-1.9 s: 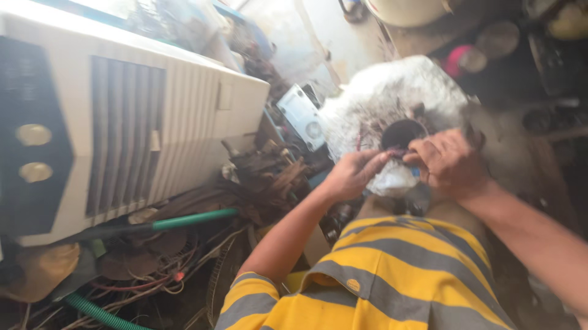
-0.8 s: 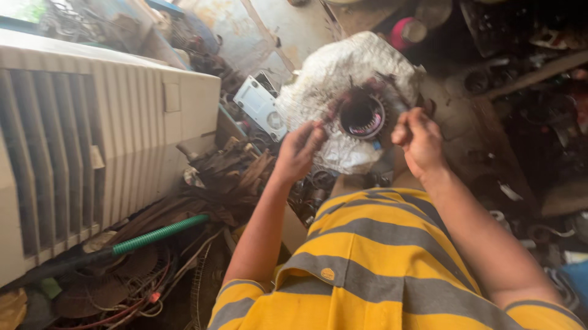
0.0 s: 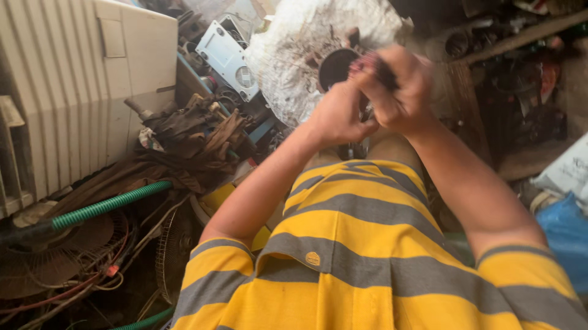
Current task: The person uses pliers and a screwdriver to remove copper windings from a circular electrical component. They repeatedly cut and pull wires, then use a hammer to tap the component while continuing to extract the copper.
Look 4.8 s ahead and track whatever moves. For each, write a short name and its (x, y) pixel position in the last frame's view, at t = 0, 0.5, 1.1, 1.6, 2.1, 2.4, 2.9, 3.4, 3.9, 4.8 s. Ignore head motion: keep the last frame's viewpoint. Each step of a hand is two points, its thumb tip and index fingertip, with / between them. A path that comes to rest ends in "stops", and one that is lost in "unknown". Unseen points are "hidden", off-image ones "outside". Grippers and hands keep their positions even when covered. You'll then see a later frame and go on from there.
bundle of reddish copper wire: (371, 70) (388, 105) (391, 90) (374, 105) (368, 113) (353, 107) (348, 109) (352, 113) (342, 98) (368, 113)
left hand: (377, 120)/(373, 69) (383, 122)/(385, 100) (377, 110)/(394, 105) (362, 127)/(376, 124) (350, 131)/(366, 108) (346, 115)/(348, 91) (335, 113)/(333, 108) (345, 144)/(347, 133) (330, 107)/(327, 76) (383, 146)/(370, 99)
right hand: (363, 74)/(371, 68) (441, 67)/(421, 77) (474, 20)/(434, 54) (452, 33)/(418, 58) (442, 36)/(407, 67) (416, 53)/(385, 77) (400, 56)/(373, 78) (417, 71)/(372, 87) (335, 104)/(354, 97) (407, 73)/(373, 105)

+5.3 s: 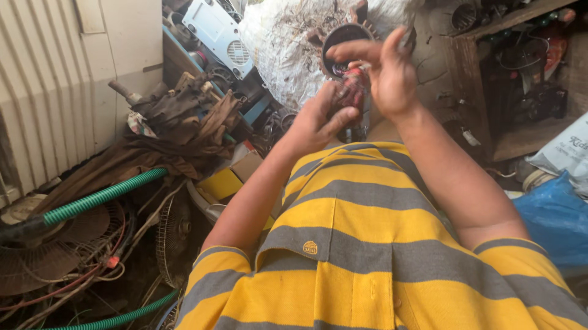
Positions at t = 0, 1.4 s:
bundle of reddish copper wire: (350, 89) (324, 121)
left hand: (356, 113)/(344, 95) (329, 149)/(333, 122)
right hand: (408, 24)/(340, 50) (346, 101)/(348, 102)

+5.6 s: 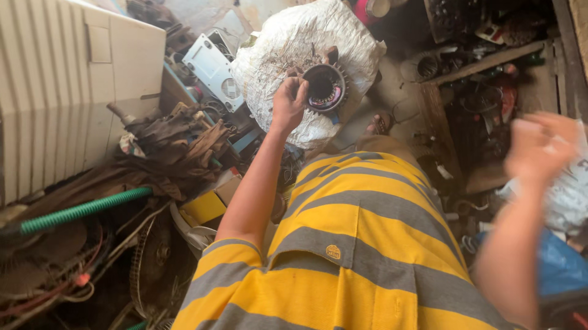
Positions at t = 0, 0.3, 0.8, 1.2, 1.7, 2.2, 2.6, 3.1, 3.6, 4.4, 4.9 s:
round finned metal motor stator housing: (322, 87) (322, 87) (322, 87) (322, 87) (322, 87) (319, 90) (315, 88) (285, 99) (281, 104) stops
bundle of reddish copper wire: (293, 89) (290, 88) (287, 99) (307, 94) hidden hidden hidden hidden hidden hidden hidden
left hand: (307, 82)/(305, 84) (302, 85)/(300, 88) (300, 91)/(301, 96) (320, 87)/(320, 90) (297, 97)/(305, 95) (320, 79)/(323, 88) (335, 84)/(310, 101) (271, 120)/(272, 110) (257, 118)/(270, 116) (265, 117)/(265, 114) (265, 118)/(263, 115)

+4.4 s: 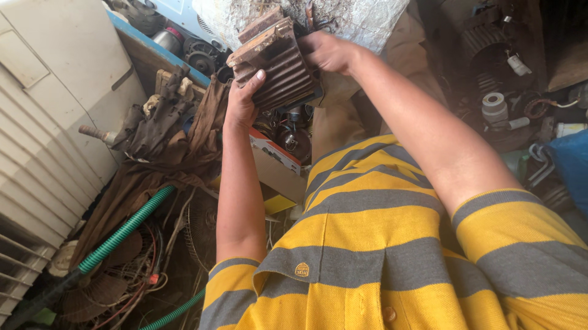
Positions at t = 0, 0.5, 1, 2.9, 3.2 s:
round finned metal motor stator housing: (275, 64) (275, 65) (272, 63) (267, 53) (267, 51)
left hand: (261, 75)/(261, 62) (261, 75)/(260, 62) (256, 78)/(257, 63) (315, 57)/(227, 66) (314, 58)/(226, 67)
right hand: (289, 66)/(276, 61) (276, 69)/(269, 60) (304, 53)/(301, 45) (350, 16)/(347, 9) (342, 0)/(338, 5)

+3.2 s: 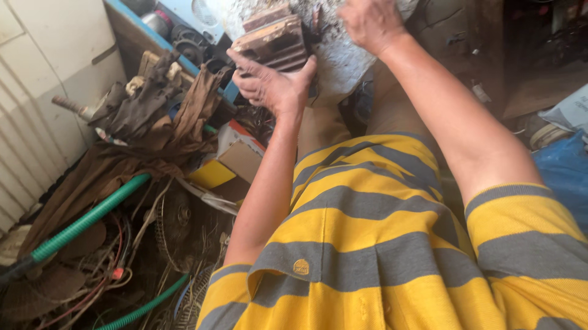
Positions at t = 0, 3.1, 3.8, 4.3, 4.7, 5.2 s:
round finned metal motor stator housing: (273, 44) (241, 105) (243, 109) (254, 97) (238, 109) (246, 136)
left hand: (312, 60)/(225, 55) (236, 119)/(217, 98) (239, 124)/(227, 109) (245, 112)/(236, 96) (227, 123)/(233, 114) (237, 151)/(243, 142)

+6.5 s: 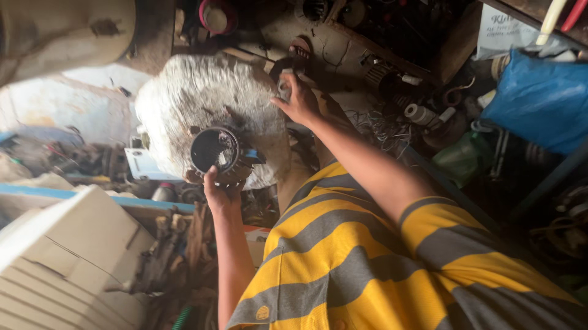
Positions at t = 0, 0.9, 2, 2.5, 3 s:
round finned metal motor stator housing: (219, 154) (235, 151) (249, 153) (259, 120) (237, 138)
left hand: (213, 170)/(219, 162) (199, 157)/(206, 148) (264, 181)/(254, 142) (296, 137)/(292, 98) (254, 175)/(256, 174)
right hand: (268, 99)/(279, 71) (249, 127)/(242, 119) (243, 141)/(232, 153) (248, 120)/(252, 144) (270, 118)/(252, 106)

